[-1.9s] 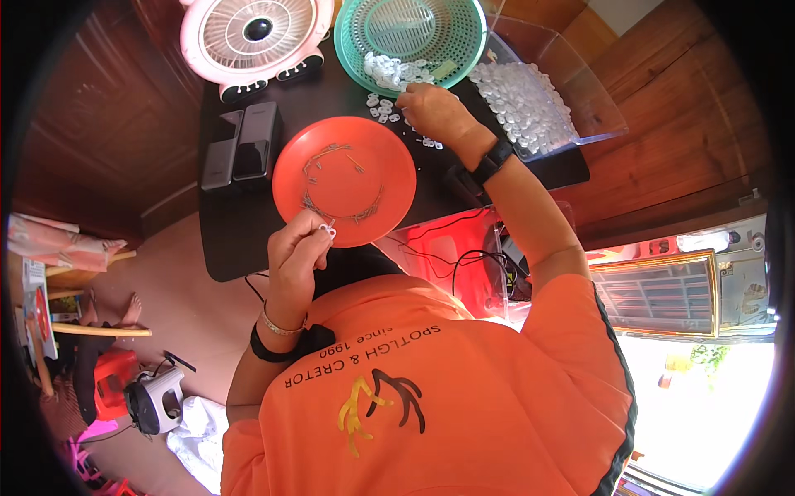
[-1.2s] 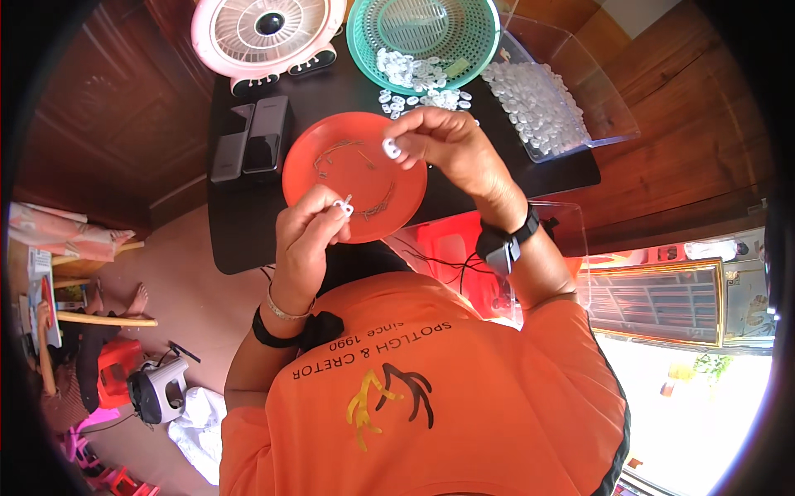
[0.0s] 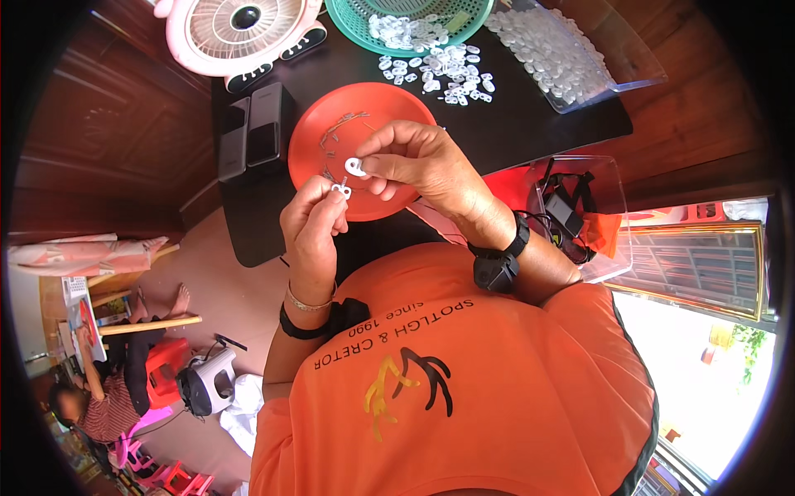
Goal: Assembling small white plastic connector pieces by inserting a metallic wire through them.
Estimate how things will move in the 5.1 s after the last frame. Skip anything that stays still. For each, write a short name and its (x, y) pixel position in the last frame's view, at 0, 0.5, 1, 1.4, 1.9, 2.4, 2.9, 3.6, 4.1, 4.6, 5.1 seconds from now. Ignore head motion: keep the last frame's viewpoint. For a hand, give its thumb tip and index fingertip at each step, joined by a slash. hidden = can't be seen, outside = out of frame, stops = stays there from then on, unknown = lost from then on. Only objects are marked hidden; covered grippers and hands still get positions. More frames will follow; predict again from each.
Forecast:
white plastic connector with metal wire: (342, 191) (345, 194) (347, 190) (351, 194) (349, 203) (353, 205) outside hidden hidden hidden hidden
white oval plastic cap: (355, 166) (349, 174) (348, 182) (352, 190) (349, 196) (353, 202) outside hidden hidden hidden hidden
white plastic connector piece: hidden hidden hidden hidden hidden hidden hidden hidden hidden (402, 100) (347, 191)
left hand: (333, 190)/(338, 210) (336, 195)/(340, 215) (342, 192)/(346, 211) (341, 192)/(359, 197) (328, 194)/(344, 212) (332, 198)/(343, 221) (314, 201)/(336, 205) (327, 209)/(346, 216) (337, 208)/(354, 217) (341, 198)/(360, 203) (346, 192)/(354, 210)
right hand: (368, 162)/(362, 157) (363, 173)/(354, 169) (360, 190)/(351, 177) (360, 212)/(350, 191) (346, 220)/(342, 190) (349, 220)/(348, 202) outside (429, 86)/(429, 77) (432, 89)/(432, 82) (410, 101)/(403, 95) (363, 199)/(357, 190)

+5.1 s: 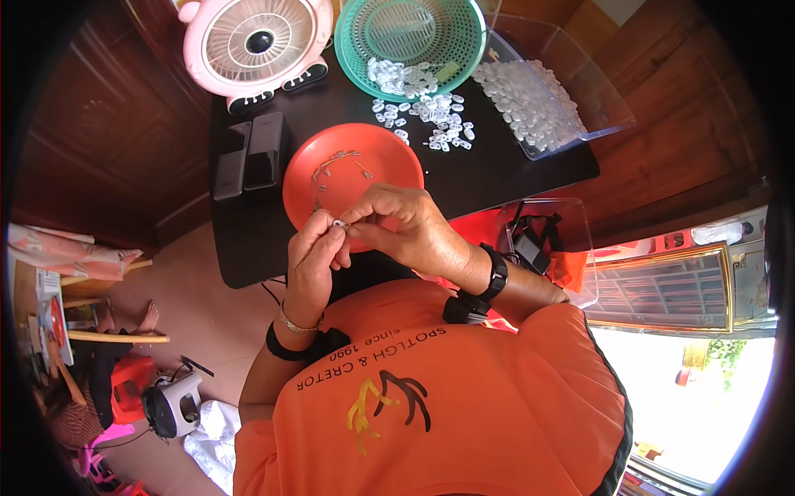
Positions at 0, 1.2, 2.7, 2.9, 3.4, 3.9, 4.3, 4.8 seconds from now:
white plastic connector piece: (339, 223) (337, 224) (305, 224) (304, 228) (303, 232) (323, 224) (333, 220) (335, 224)
short metal wire: hidden hidden hidden hidden hidden (333, 190) (332, 213) (331, 219)
left hand: (338, 224)/(342, 241) (331, 224)/(339, 236) (299, 225)/(307, 237) (297, 229)/(304, 243) (297, 235)/(304, 249) (315, 225)/(322, 239) (330, 221)/(334, 238) (331, 223)/(334, 241)
right hand: (354, 231)/(349, 223) (403, 133)/(395, 127) (350, 214)/(348, 207) (344, 215)/(341, 210) (341, 209)/(334, 203) (341, 188)/(335, 192) (335, 202)/(339, 215) (334, 210)/(340, 218)

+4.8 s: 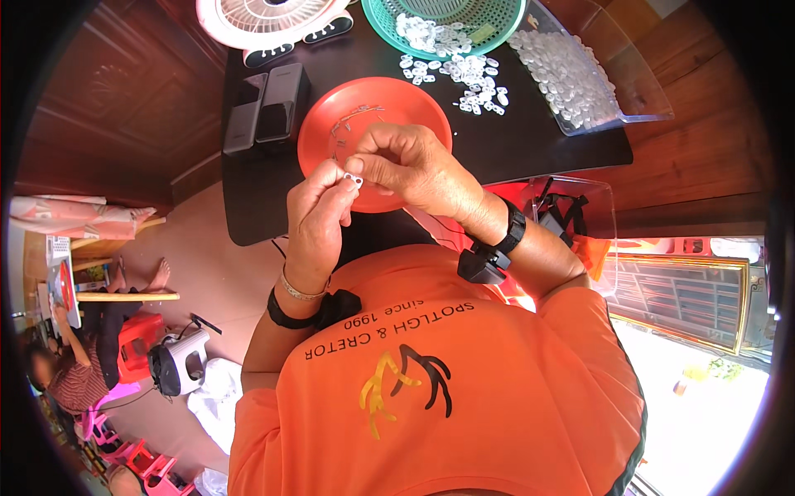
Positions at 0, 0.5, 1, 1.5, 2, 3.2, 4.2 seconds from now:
white plastic connector piece: (353, 180) (337, 173) (338, 177) (350, 176) (351, 179) (356, 183) (364, 181)
white oval plastic cap: hidden (398, 153) (382, 155) (362, 159) (360, 165) (356, 177) (364, 178)
left hand: (348, 178)/(350, 198) (335, 175)/(336, 195) (332, 180)/(336, 200) (347, 177)/(346, 198) (346, 179)/(347, 200) (340, 172)/(358, 182) (343, 176)/(360, 195)
right hand: (352, 164)/(358, 174) (379, 125)/(384, 127) (397, 148)/(402, 138) (368, 151)/(360, 150) (364, 163)/(357, 161) (353, 201)/(348, 168) (354, 206)/(357, 169)

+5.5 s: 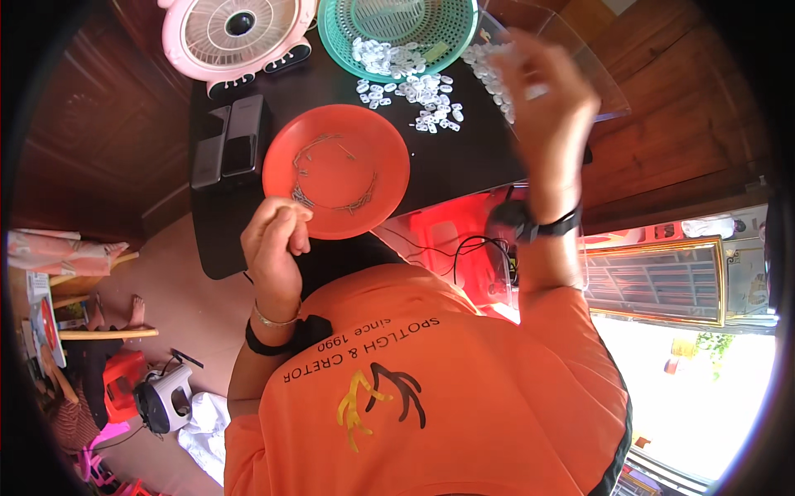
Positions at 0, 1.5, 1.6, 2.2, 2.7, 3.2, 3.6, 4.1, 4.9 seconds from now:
white plastic connector piece: hidden (333, 188) (330, 194) (314, 235) (284, 224) (280, 217) (284, 210) (303, 190) (312, 179)
short metal wire: hidden hidden hidden hidden hidden hidden hidden (334, 163) (316, 171)
left hand: (286, 209)/(307, 217) (320, 196)/(338, 212) (315, 197)/(336, 214) (311, 234)/(321, 242) (278, 227)/(287, 235) (278, 220)/(285, 228) (278, 214)/(288, 222) (298, 191)/(308, 202) (306, 181)/(312, 197)
right hand: (498, 65)/(503, 49) (340, 179)/(343, 186) (338, 188)/(340, 190) (323, 245)/(321, 232) (313, 166)/(313, 160) (313, 168)/(318, 162) (326, 153)/(322, 145) (340, 164)/(342, 168) (318, 162)/(320, 169)

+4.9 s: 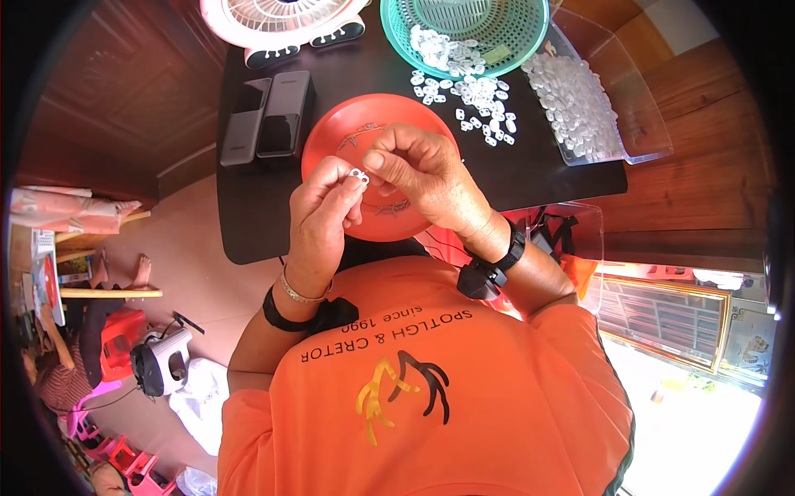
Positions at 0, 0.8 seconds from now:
right hand: (369, 160)/(369, 167) (369, 181)/(374, 186)

